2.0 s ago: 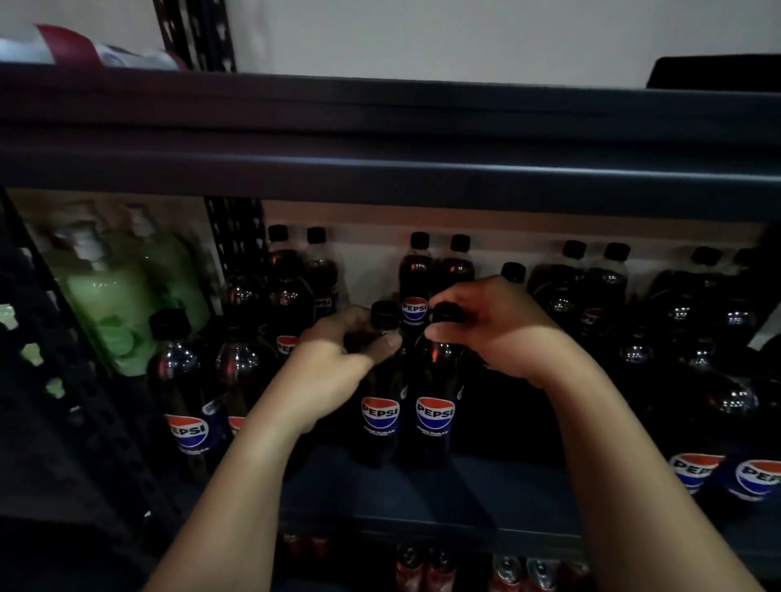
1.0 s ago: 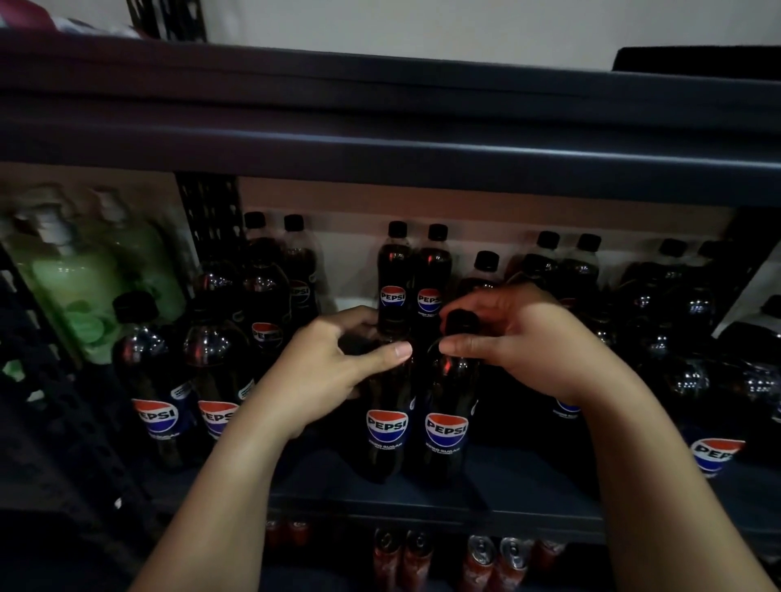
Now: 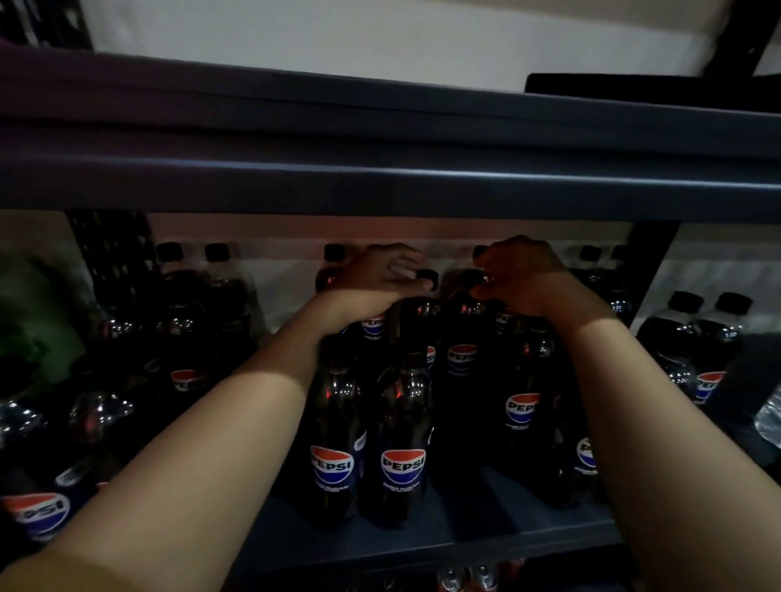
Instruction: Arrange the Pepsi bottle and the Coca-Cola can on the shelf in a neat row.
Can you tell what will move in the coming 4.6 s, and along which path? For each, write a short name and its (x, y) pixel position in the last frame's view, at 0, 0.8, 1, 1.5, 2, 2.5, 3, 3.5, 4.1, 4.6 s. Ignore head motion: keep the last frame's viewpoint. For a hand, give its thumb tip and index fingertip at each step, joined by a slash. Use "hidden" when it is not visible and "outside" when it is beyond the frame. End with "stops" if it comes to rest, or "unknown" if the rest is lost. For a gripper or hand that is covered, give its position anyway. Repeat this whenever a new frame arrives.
Pepsi bottle: (421, 332) (406, 334) (388, 339) (338, 340) stops
Pepsi bottle: (465, 337) (455, 339) (437, 341) (393, 338) (380, 337) stops
left hand: (429, 288)/(425, 265) (418, 294)/(418, 276) (399, 296)/(400, 279) (349, 301)/(352, 276) (334, 298)/(335, 275) (335, 296)/(337, 273) (335, 333)/(328, 300) (334, 333)/(329, 303) (314, 301)/(311, 286) (335, 410)/(328, 343)
right hand: (468, 291)/(475, 264) (457, 292)/(460, 276) (438, 291)/(443, 276) (390, 295)/(397, 279) (374, 294)/(382, 275) (379, 294)/(386, 276) (373, 335)/(381, 304) (376, 333)/(385, 312) (399, 305)/(402, 291) (401, 415)/(394, 366)

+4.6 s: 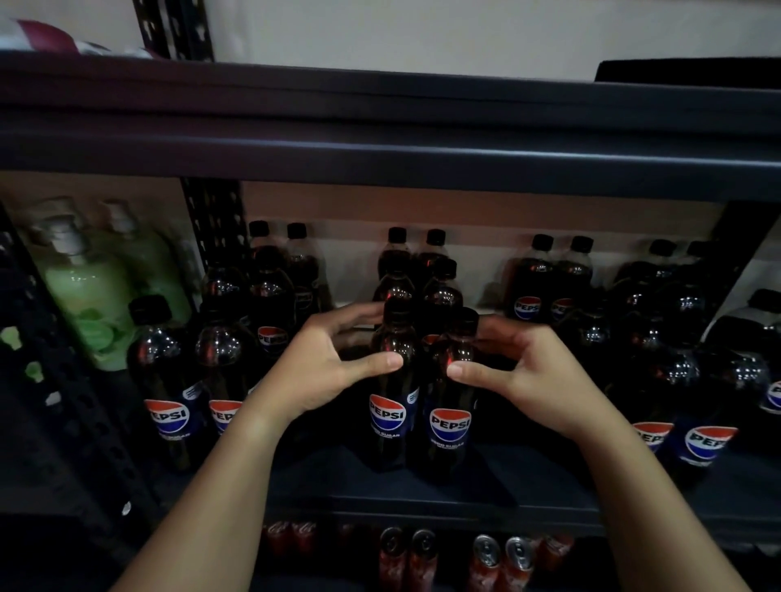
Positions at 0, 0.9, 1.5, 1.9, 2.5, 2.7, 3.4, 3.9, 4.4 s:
Pepsi bottle: (453, 397) (453, 401) (452, 400) (453, 399) (468, 381) (473, 374) stops
Pepsi bottle: (575, 371) (575, 371) (575, 371) (575, 371) (575, 371) (575, 371) (578, 370) (573, 367) (513, 369)
Pepsi bottle: hidden hidden hidden hidden hidden (651, 331) (643, 353) (643, 355) (585, 372)
left hand: (396, 363)/(392, 309) (404, 360)/(396, 314) (398, 362)/(398, 320) (429, 312)/(419, 275) (637, 292)/(622, 263) (621, 305)/(597, 272) (612, 326)/(599, 310) (607, 329)/(598, 312) (547, 327)/(525, 298)
right hand: (454, 373)/(449, 332) (455, 368)/(451, 333) (455, 367)/(455, 344) (471, 354)/(464, 311) (655, 282)/(640, 264) (662, 288)/(650, 267) (647, 318)/(635, 302) (639, 319)/(630, 301) (581, 327)/(576, 304)

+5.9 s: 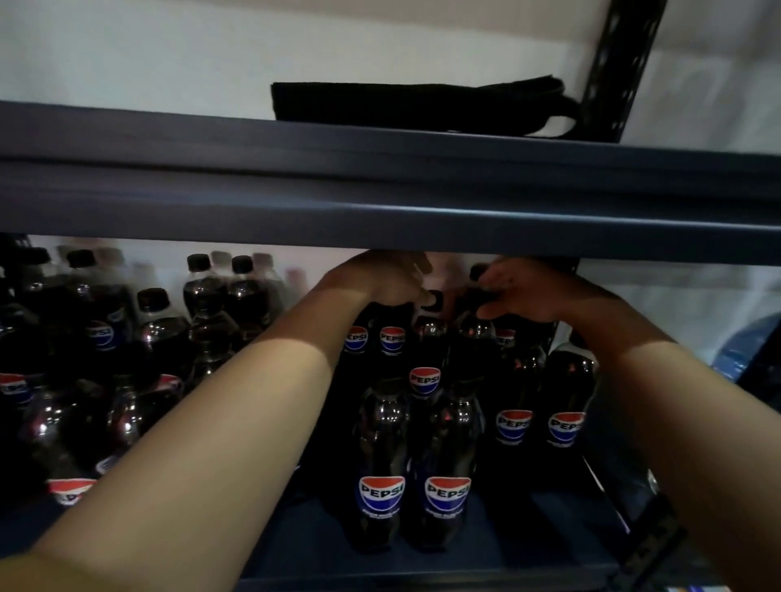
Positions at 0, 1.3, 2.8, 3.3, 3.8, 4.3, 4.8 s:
Pepsi bottle: (427, 359) (342, 369) (339, 365) (340, 365) (351, 356) (363, 345) (363, 345)
Pepsi bottle: (471, 354) (396, 361) (392, 360) (391, 361) (402, 361) stops
Pepsi bottle: (571, 400) (571, 400) (571, 400) (571, 400) (571, 400) (569, 401) (555, 389)
left hand: (437, 300)/(432, 274) (351, 326)/(359, 304) (351, 319)/(353, 294) (369, 320)/(366, 283) (505, 310)/(500, 295) (538, 360)/(516, 332) (527, 352)/(505, 328)
right hand: (476, 315)/(476, 293) (399, 328)/(392, 312) (403, 332)/(391, 307) (396, 335)/(390, 300) (488, 327)/(482, 303) (570, 344)/(576, 335) (558, 331)/(566, 327)

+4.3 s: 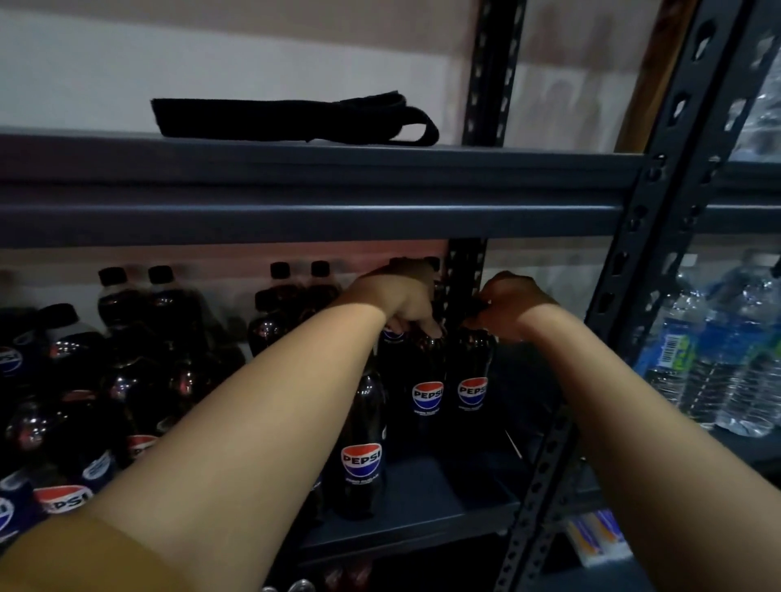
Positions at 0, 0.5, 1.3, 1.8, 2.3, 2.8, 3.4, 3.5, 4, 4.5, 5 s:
Pepsi bottle: (427, 375) (420, 367) (409, 351) (408, 350) (409, 350) (406, 342) stops
Pepsi bottle: (473, 370) (464, 362) (449, 346) (449, 346) (448, 345) hidden hidden hidden (448, 333) stops
Pepsi bottle: (305, 443) (305, 443) (305, 443) (305, 443) (305, 443) (305, 443) (311, 439) (324, 436) (419, 426) (445, 423) (446, 423)
Pepsi bottle: (361, 433) (361, 433) (361, 433) (361, 433) (361, 433) (361, 433) (371, 432) (383, 430) (475, 420) (501, 415) (500, 418)
left hand: (441, 336)/(426, 314) (432, 330)/(415, 312) (420, 313)/(408, 284) (420, 317)/(407, 286) (420, 307)/(408, 292) (337, 326)/(336, 318) (331, 391)/(327, 360) (349, 389)/(336, 354) (448, 375)/(438, 350) (477, 375)/(464, 361) (464, 384)/(460, 359)
right hand: (465, 319)/(471, 312) (457, 309)/(466, 306) (441, 299)/(450, 289) (439, 299)/(452, 291) (439, 306)/(455, 302) (358, 336)/(360, 323) (353, 385)/(355, 356) (366, 384)/(367, 353) (467, 374)/(459, 343) (498, 363)/(483, 326) (499, 373)/(511, 349)

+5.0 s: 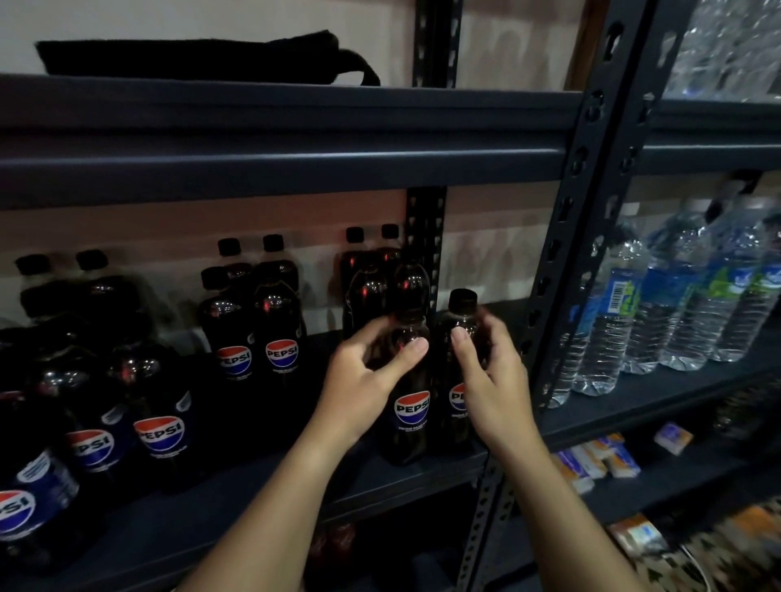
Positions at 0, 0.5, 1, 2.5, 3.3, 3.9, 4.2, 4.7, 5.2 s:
Pepsi bottle: (83, 417) (83, 417) (83, 417) (83, 417) (83, 417) (83, 417) (62, 424) (72, 418) (159, 411)
Pepsi bottle: (153, 405) (153, 405) (153, 405) (153, 405) (153, 405) (153, 405) (150, 405) (164, 404) (239, 396)
left hand: (424, 343)/(419, 320) (429, 344)/(417, 317) (423, 319)/(424, 293) (437, 380)/(422, 324) (404, 364)/(387, 301) (41, 308)/(35, 283) (56, 366)/(50, 338) (83, 347)/(75, 323) (173, 341)/(162, 320)
right hand: (457, 330)/(469, 306) (462, 325)/(468, 302) (457, 302)/(463, 272) (450, 318)/(472, 276) (438, 306)/(470, 262) (136, 328)/(154, 287) (107, 349)/(137, 307) (132, 339)/(154, 310) (218, 333)/(226, 310)

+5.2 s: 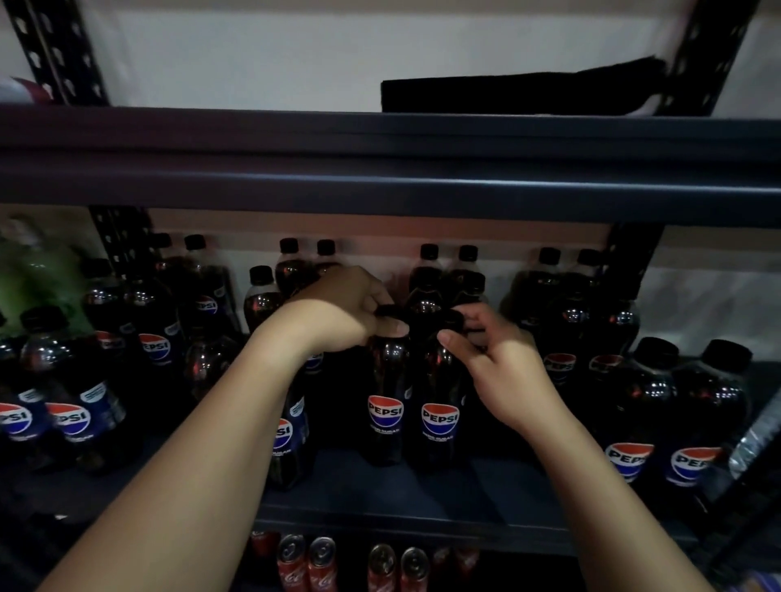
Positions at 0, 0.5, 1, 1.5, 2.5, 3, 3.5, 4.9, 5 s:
Pepsi bottle: (387, 388) (413, 397) (416, 398) (426, 407) (422, 411) (422, 413) (422, 413) (423, 403) (423, 403)
Pepsi bottle: (442, 393) (467, 402) (471, 403) (482, 411) (482, 418) (482, 418) (482, 418) (487, 405) (487, 405)
left hand: (409, 332)/(393, 310) (435, 331)/(422, 321) (435, 352)/(430, 338) (446, 363)/(440, 340) (447, 390)/(426, 339) (441, 393)/(427, 343) (444, 385)/(432, 345) outside/(490, 586) outside
right hand: (444, 333)/(449, 313) (473, 345)/(478, 321) (472, 354)/(467, 341) (486, 361)/(477, 344) (473, 406)/(484, 347) (476, 409)/(483, 348) (470, 407)/(476, 353) (514, 554)/(527, 535) outside/(520, 577)

